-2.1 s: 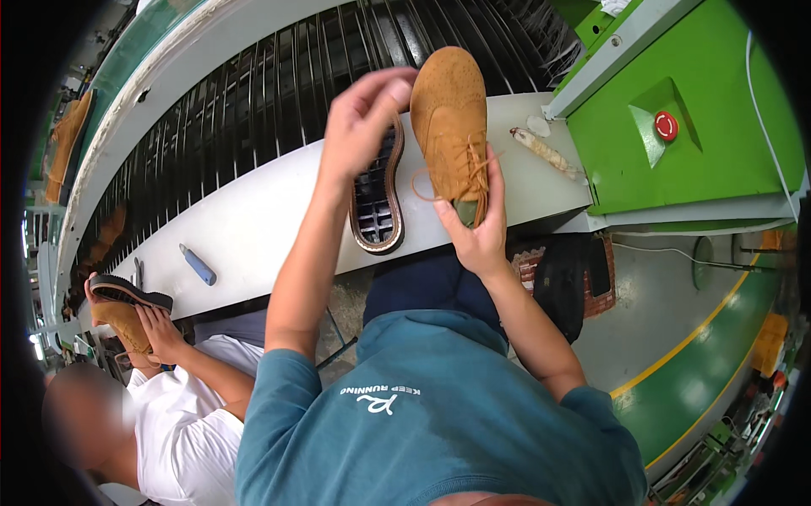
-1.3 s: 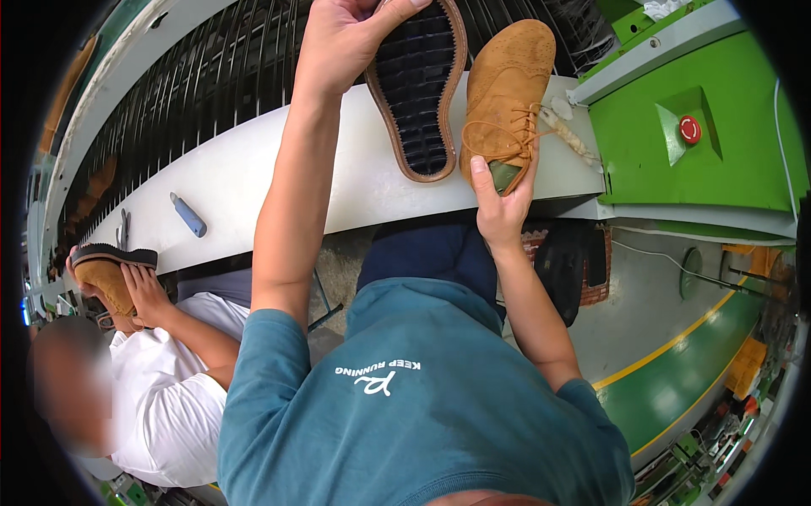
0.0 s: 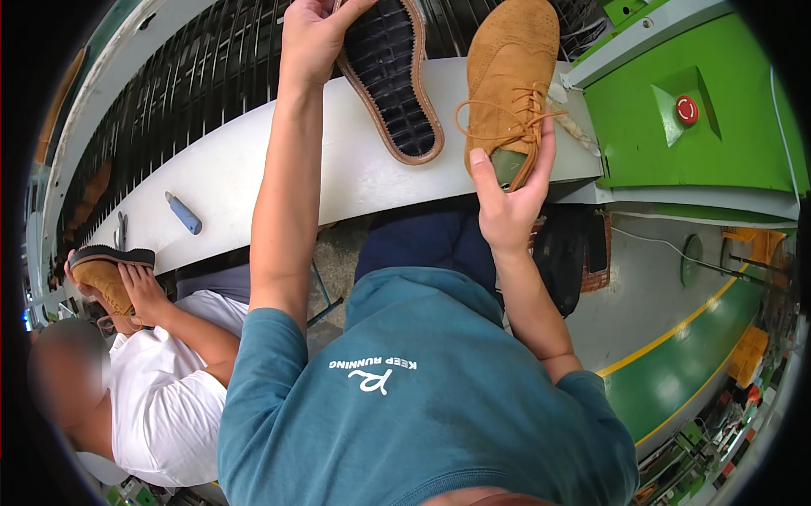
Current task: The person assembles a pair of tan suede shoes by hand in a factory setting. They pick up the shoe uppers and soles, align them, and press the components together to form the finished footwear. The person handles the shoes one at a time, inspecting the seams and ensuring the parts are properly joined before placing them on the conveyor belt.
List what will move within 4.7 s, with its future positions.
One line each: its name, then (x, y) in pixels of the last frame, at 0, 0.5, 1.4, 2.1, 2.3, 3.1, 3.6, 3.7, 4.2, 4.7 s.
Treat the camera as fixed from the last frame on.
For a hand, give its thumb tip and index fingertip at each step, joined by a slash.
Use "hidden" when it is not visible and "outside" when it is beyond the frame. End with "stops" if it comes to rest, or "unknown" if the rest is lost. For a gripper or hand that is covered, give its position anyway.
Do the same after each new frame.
tan suede shoe upper on a green last: (511, 91) (489, 95) (426, 125) (422, 129) (429, 161) stops
black rubber sole with tan welt: (388, 76) (401, 72) (389, 6) (384, 12) (399, 53) stops
left hand: outside outside (444, 54)/outside (439, 66)/outside (455, 112)/(410, 8) (455, 109)/(405, 8) (445, 105)/(396, 4) stops
right hand: (478, 153)/(541, 110) (461, 168)/(523, 114) (417, 221)/(468, 141) (417, 226)/(468, 147) (418, 240)/(468, 167) stops

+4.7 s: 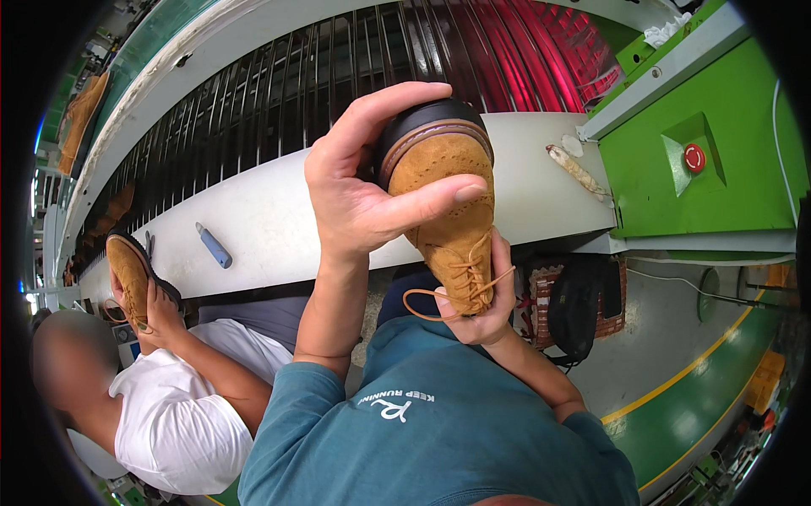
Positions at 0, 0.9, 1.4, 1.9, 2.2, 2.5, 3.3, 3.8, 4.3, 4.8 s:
tan suede shoe upper on a green last: (450, 224) (441, 234) (446, 237) (470, 237) (482, 234) (574, 182) (590, 175) (576, 166) (578, 148) (550, 154)
black rubber sole with tan welt: (428, 120) (439, 130) (437, 141) (451, 146) (459, 150) (538, 96) (548, 117) (529, 116) (515, 105) (479, 102)
left hand: (473, 181)/(427, 82) (479, 204)/(433, 91) (487, 195)/(440, 113) (503, 217)/(496, 119) (511, 205)/(509, 121) (535, 219)/(516, 80) (541, 180)/(534, 113) (530, 160)/(525, 111) (486, 115)/(491, 87) (475, 129)/(490, 96)
right hand: (441, 296)/(487, 227) (440, 304)/(489, 235) (443, 303)/(493, 238) (455, 299)/(511, 236) (462, 294)/(519, 231) (517, 273)/(574, 201) (563, 257)/(579, 187) (560, 241)/(575, 176) (557, 243)/(578, 188) (536, 255)/(552, 197)

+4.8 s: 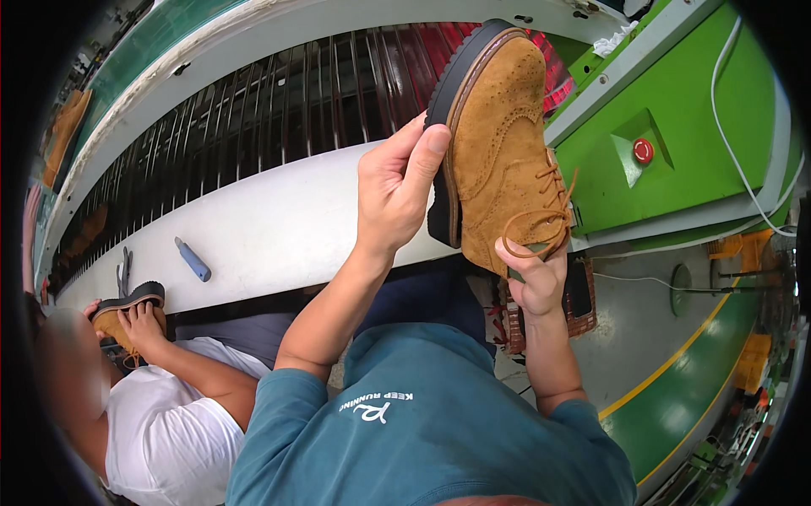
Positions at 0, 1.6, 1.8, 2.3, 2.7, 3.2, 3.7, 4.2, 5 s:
tan suede shoe upper on a green last: (507, 154) (461, 224) (462, 221) (452, 202) (400, 137) (366, 144) (372, 149) (376, 157) (385, 159)
black rubber sole with tan welt: (445, 114) (462, 187) (464, 184) (452, 170) (459, 144) (412, 143) (422, 155) (428, 155) (439, 156)
left hand: (441, 135)/(454, 109) (439, 241)/(440, 169) (437, 237)/(440, 174) (422, 231)/(430, 145) (416, 148)/(399, 79) (363, 103)/(352, 87) (393, 113)/(370, 83) (388, 163)/(353, 126) (403, 181)/(371, 126)
right hand: (500, 245)/(511, 194) (512, 247)/(477, 216) (509, 245)/(474, 213) (508, 221)/(473, 185) (492, 65)/(468, 1) (459, 45)/(390, 61) (458, 56)/(385, 67) (444, 67)/(400, 73) (465, 77)/(416, 69)

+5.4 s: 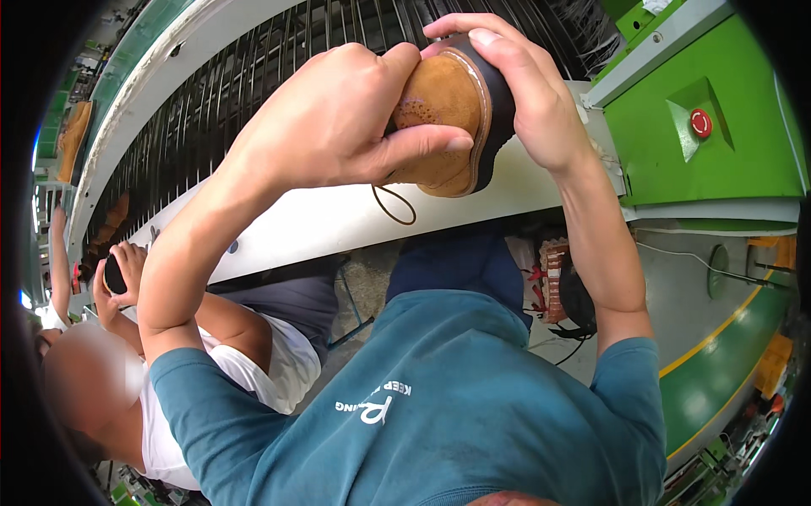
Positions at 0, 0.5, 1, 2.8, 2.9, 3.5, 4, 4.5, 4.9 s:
tan suede shoe upper on a green last: (433, 119) (415, 103) (439, 135) (466, 278) (463, 266) (435, 214) (450, 190) (469, 175) (466, 182)
black rubber sole with tan welt: (494, 114) (472, 104) (490, 130) (517, 277) (514, 268) (470, 247) (455, 221) (478, 208) (494, 214)
left hand: (457, 148)/(403, 85) (443, 59)/(389, 45) (468, 107)/(408, 70) (489, 348)/(462, 310) (483, 343)/(460, 307) (389, 201)/(401, 176) (468, 225)/(448, 146) (454, 208)/(474, 142) (513, 225)/(484, 159)
right hand: (476, 32)/(436, 33) outside/(438, 5) (506, 29)/(451, 29) (526, 315)/(437, 219) (538, 291)/(443, 203) (514, 144)/(477, 149) (471, 155)/(482, 156) (530, 146)/(518, 151) (520, 159)/(521, 165)

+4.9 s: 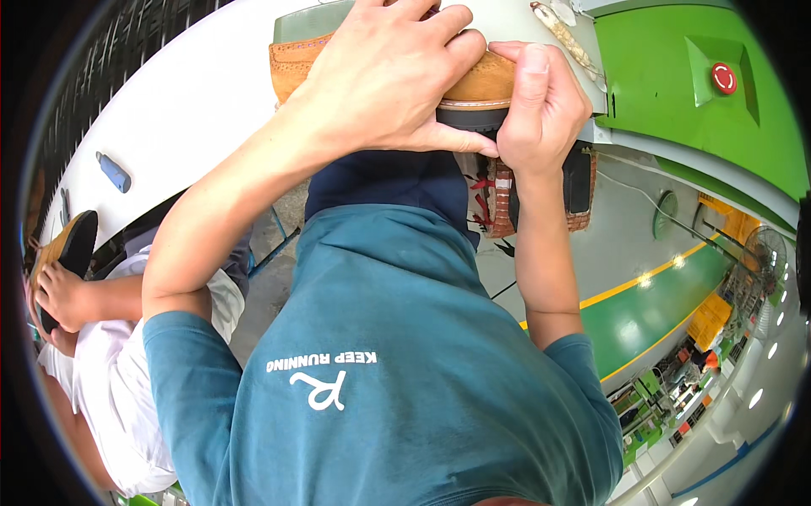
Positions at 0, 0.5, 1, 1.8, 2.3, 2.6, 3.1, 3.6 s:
tan suede shoe upper on a green last: (424, 70) (441, 75) outside (418, 3) (438, 3) outside outside hidden
black rubber sole with tan welt: (463, 118) (472, 119) outside (399, 52) (405, 45) (420, 54) (411, 2) hidden
left hand: (489, 136)/(456, 40) (480, 130)/(487, 47) outside outside (422, 72)/outside (426, 75)/outside outside outside
right hand: (516, 48)/(508, 57) (604, 53)/(548, 59) (572, 37)/(505, 4) outside (431, 64)/outside (480, 13)/outside (589, 21)/outside unknown

